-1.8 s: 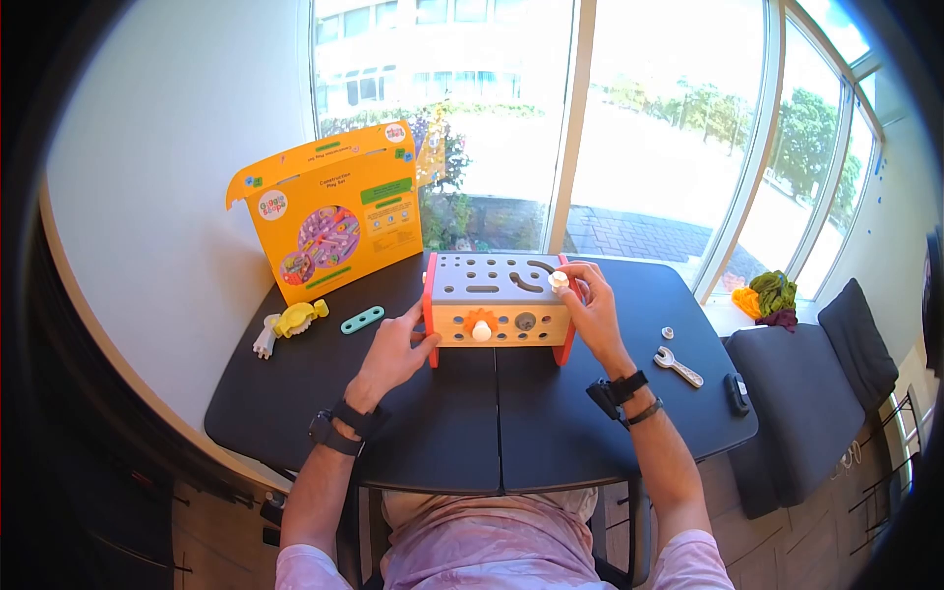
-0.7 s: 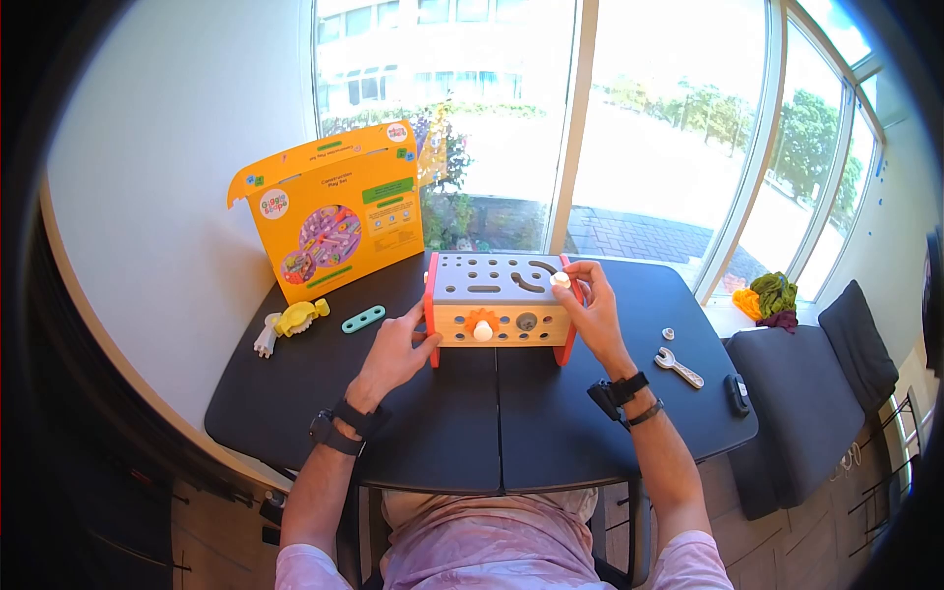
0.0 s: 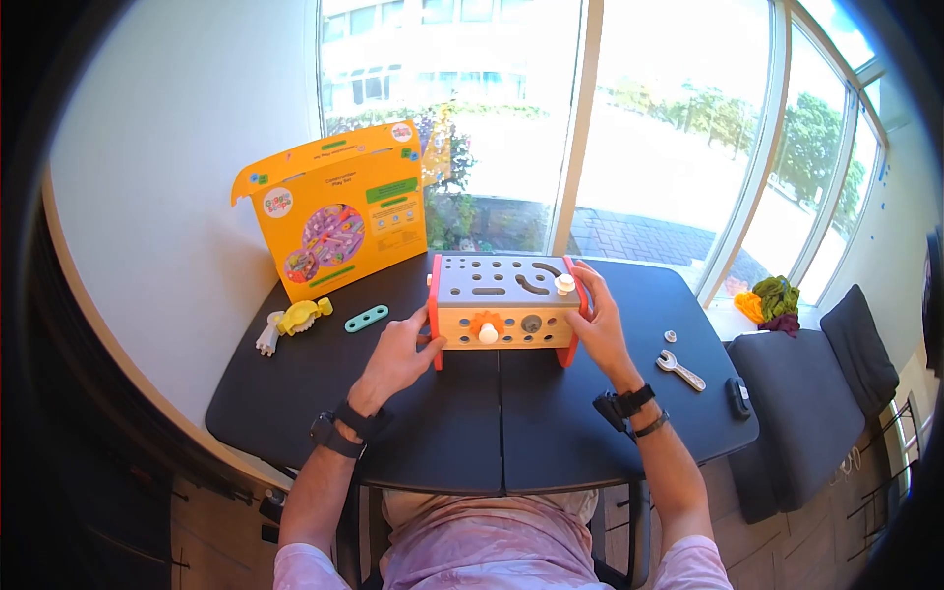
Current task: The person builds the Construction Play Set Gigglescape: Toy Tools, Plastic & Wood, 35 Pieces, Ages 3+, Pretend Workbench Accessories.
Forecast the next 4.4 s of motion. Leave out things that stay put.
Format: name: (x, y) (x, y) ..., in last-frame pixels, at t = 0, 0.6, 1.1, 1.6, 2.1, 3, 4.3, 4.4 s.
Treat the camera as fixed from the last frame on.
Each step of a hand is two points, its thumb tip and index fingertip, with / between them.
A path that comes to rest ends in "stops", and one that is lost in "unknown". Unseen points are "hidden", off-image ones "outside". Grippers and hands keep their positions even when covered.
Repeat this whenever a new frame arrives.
yellow toy circular saw: (297, 317) (297, 317) (297, 318) (359, 219) (457, 219) (454, 234) (488, 236) (488, 236)
left hand: (441, 340)/(437, 308) (401, 339)/(389, 299) (270, 347)/(265, 334) (372, 257)/(372, 236) (458, 252)/(460, 233) (457, 262)/(455, 247) (448, 288)/(456, 268) (448, 289)/(456, 269)
right hand: (570, 312)/(573, 270) (573, 322)/(573, 274) (573, 323)/(574, 275) (573, 321)/(573, 273) (574, 321)/(573, 274) (574, 321)/(573, 274) (585, 304)/(581, 296) (585, 301)/(581, 294)

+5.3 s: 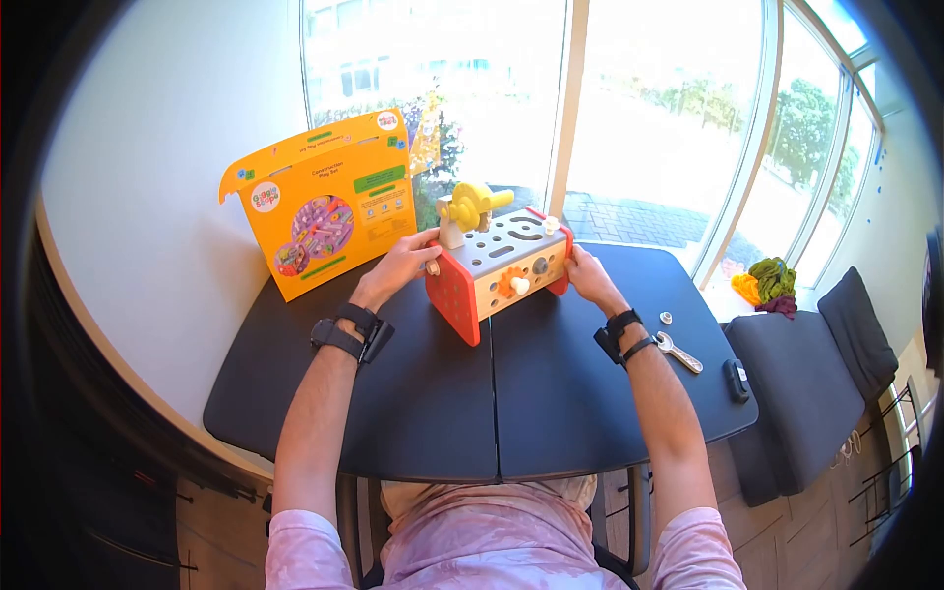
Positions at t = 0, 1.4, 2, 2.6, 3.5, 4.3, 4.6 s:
teal three-hole strip: hidden (358, 305) (476, 253) (478, 248) stops
left hand: (443, 246)/(447, 233) (348, 321)/(339, 318) (451, 260)/(460, 243) (455, 260)/(461, 239) (470, 273)/(454, 230) (387, 343)/(384, 295) (378, 383)/(374, 350)
right hand: (567, 258)/(564, 252) (591, 263)/(589, 252) (503, 258)/(503, 230) (506, 260)/(505, 245) (535, 248)/(522, 235) (650, 307)/(645, 298) (677, 314)/(669, 303)

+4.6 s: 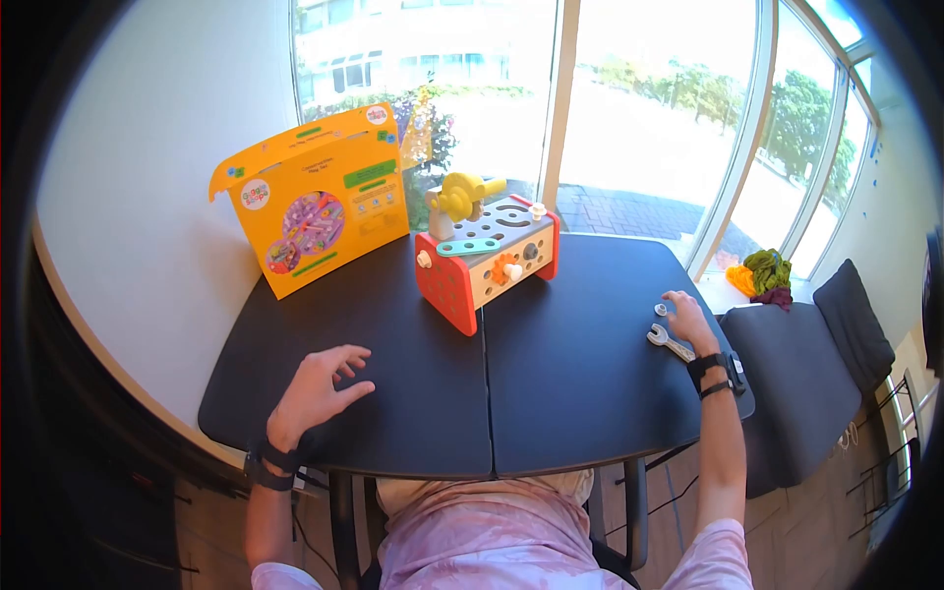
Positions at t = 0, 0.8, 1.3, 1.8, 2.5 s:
small pale toy nut: (661, 308) (514, 306) (496, 318) stops
wooden toy wrench: (671, 344) (671, 344) (671, 344) (671, 344) (610, 325)
left hand: (371, 389)/(366, 356) (381, 421)/(372, 407) stops
right hand: (670, 313)/(663, 301) (514, 309)/(525, 305) (492, 320)/(505, 314) (548, 312)/(553, 301) (620, 333)/(618, 326)

